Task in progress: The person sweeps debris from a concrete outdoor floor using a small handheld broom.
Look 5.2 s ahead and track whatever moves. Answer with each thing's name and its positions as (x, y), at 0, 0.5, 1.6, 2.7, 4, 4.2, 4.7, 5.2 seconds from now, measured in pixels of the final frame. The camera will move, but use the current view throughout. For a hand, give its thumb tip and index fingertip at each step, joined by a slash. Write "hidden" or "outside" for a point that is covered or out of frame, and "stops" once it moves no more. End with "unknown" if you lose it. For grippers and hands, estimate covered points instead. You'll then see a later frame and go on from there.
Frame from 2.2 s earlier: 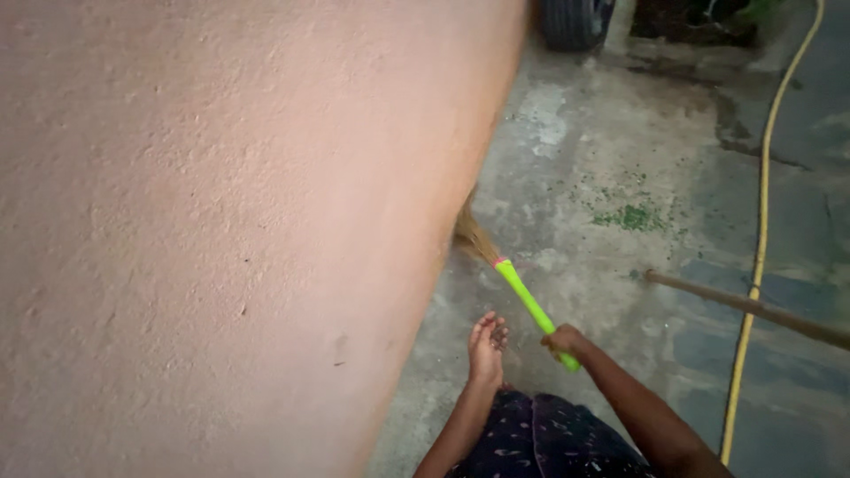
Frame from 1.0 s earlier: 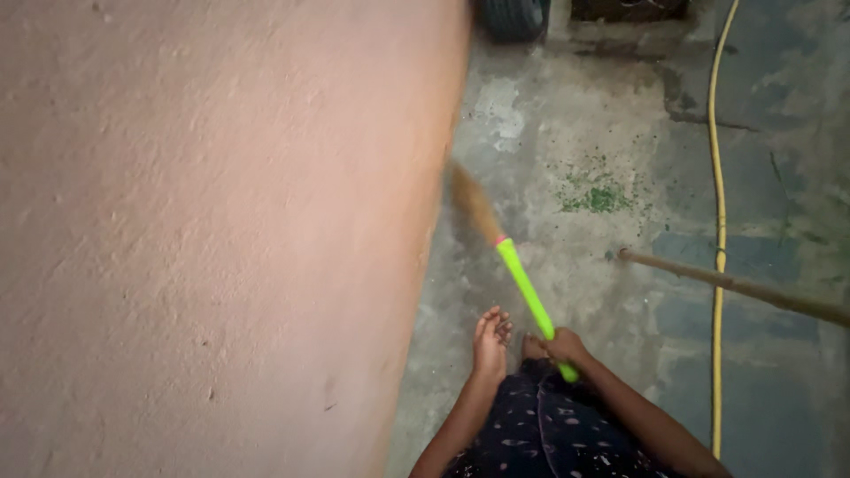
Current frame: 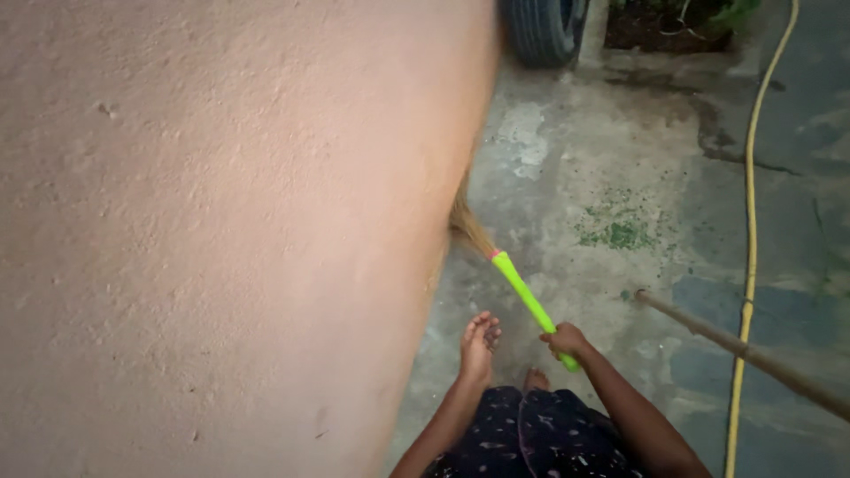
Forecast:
grass broom with green handle: (505, 266) (515, 252) (527, 244) (632, 327) (518, 256) (495, 263) (578, 282) (448, 221)
left hand: (486, 319)/(487, 312) (481, 311)/(484, 304) (493, 318)/(495, 312) (540, 328)/(545, 325) (480, 306)/(484, 302) (482, 305)/(485, 300) (478, 298)/(482, 292) (437, 265)/(442, 259)
right hand: (534, 334)/(543, 342) (535, 331)/(545, 338) (540, 306)/(550, 318) (611, 407)/(620, 421) (537, 342)/(550, 344) (516, 329)/(531, 332) (535, 345)/(542, 353) (468, 283)/(479, 294)

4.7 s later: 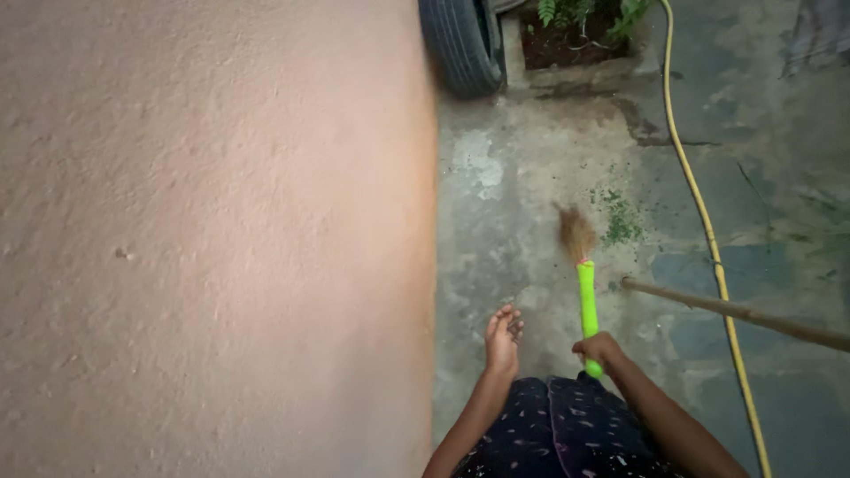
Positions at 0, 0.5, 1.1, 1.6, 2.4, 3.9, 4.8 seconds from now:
grass broom with green handle: (586, 276) (453, 255) (505, 201) (499, 198) (482, 185) (516, 176) (566, 172)
left hand: (508, 312)/(509, 306) (460, 294)/(462, 288) (460, 261)/(461, 258) (450, 252)/(452, 248) (462, 225)/(465, 222) (486, 229)/(490, 227) (496, 201)/(500, 200)
right hand: (568, 345)/(576, 352) (489, 307)/(501, 314) (503, 270)/(508, 276) (502, 242)/(502, 250) (487, 250)/(497, 249) (514, 247)/(519, 250) (541, 223)/(544, 231)

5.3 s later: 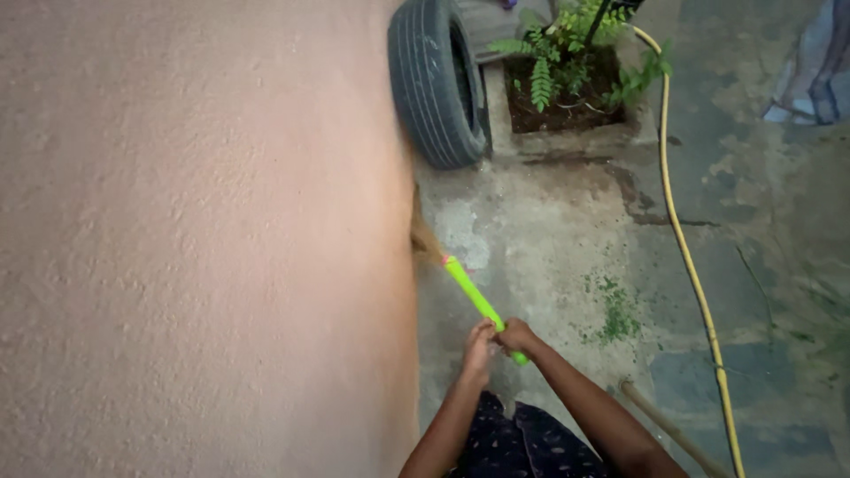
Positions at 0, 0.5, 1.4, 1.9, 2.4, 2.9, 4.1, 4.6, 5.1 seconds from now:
grass broom with green handle: (456, 270) (557, 250) (552, 220) (470, 209) (560, 204) (503, 197) (610, 222) (525, 207) (635, 216)
left hand: (491, 322)/(493, 315) (490, 302)/(495, 297) (466, 264)/(473, 258) (470, 262)/(475, 257) (471, 265)/(478, 263) (474, 265)/(479, 263) (507, 257)/(512, 256) (491, 252)/(495, 250) (486, 262)/(489, 261)
right hand: (487, 333)/(497, 341) (517, 305)/(519, 310) (514, 268)/(515, 272) (495, 265)/(502, 270) (513, 266)/(514, 272) (509, 249)/(514, 257) (557, 273)/(558, 278) (535, 251)/(538, 258) (562, 243)/(561, 248)

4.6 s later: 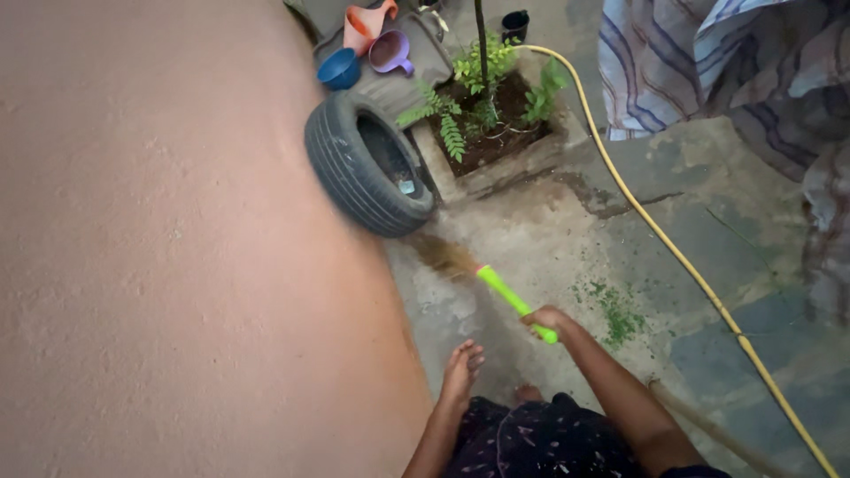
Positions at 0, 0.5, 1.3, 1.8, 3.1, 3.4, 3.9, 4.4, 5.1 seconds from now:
grass broom with green handle: (487, 276) (598, 245) (605, 247) (522, 258) (548, 226) (608, 240) (433, 351) (527, 343) (485, 450)
left hand: (468, 344)/(474, 337) (468, 355)/(473, 349) (455, 363)/(459, 355) (462, 348)/(465, 340) (454, 353)/(460, 349) (465, 372)/(470, 366) (462, 371)/(465, 361) (459, 410)/(463, 400) (536, 470)/(541, 461)
right hand: (515, 318)/(521, 324) (538, 298)/(540, 302) (553, 320)/(555, 324) (544, 319)/(556, 326) (555, 282)/(556, 289) (557, 300)/(558, 302) (483, 400)/(499, 402) (530, 397)/(539, 415) outside

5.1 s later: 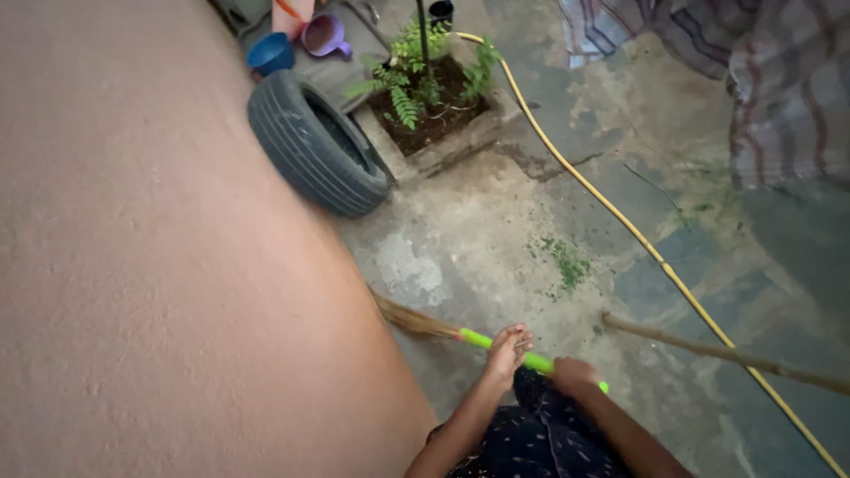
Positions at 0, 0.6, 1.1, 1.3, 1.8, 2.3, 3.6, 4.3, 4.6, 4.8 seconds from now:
grass broom with green handle: (474, 339) (565, 305) (564, 361) (597, 330) (618, 376) (618, 333) (648, 320) (647, 328) (626, 354) (662, 345)
left hand: (520, 330)/(523, 325) (478, 346)/(483, 341) (510, 372)/(513, 365) (520, 389)/(523, 380) (528, 389)/(532, 380) (534, 389)/(539, 380) (520, 401)/(524, 393) (541, 405)/(543, 400) (555, 405)/(557, 397) (558, 428)/(561, 418)
right hand: (548, 375)/(558, 369) (579, 387)/(597, 407) (619, 414)/(639, 412) (630, 403)/(652, 421) (688, 435)/(715, 434) (685, 429)/(708, 444) (621, 385)/(624, 395) (602, 395)/(604, 401) (597, 386)/(605, 390) (642, 415)/(651, 422)

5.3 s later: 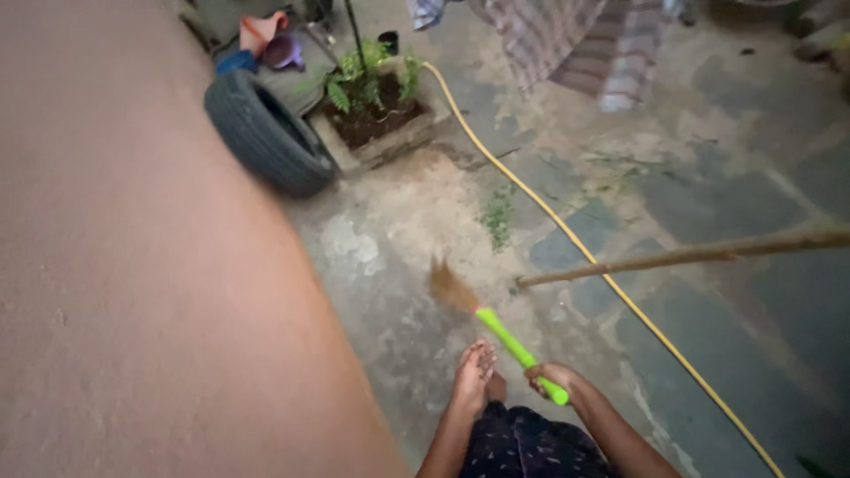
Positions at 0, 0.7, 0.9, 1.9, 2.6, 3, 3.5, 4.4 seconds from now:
grass broom with green handle: (489, 319) (518, 329) (548, 337) (609, 309) (678, 348) (749, 317) (840, 283) outside
left hand: (479, 343)/(483, 338) (508, 366)/(512, 356) (538, 352)/(541, 343) (577, 377)/(571, 367) (631, 354)/(624, 344) (721, 291)/(709, 282) (824, 290)/(811, 282) outside/(848, 174)
right hand: (517, 372)/(519, 377) (559, 400)/(564, 406) (605, 400)/(609, 403) (649, 350)/(661, 355) (802, 355)/(771, 326) outside outside outside

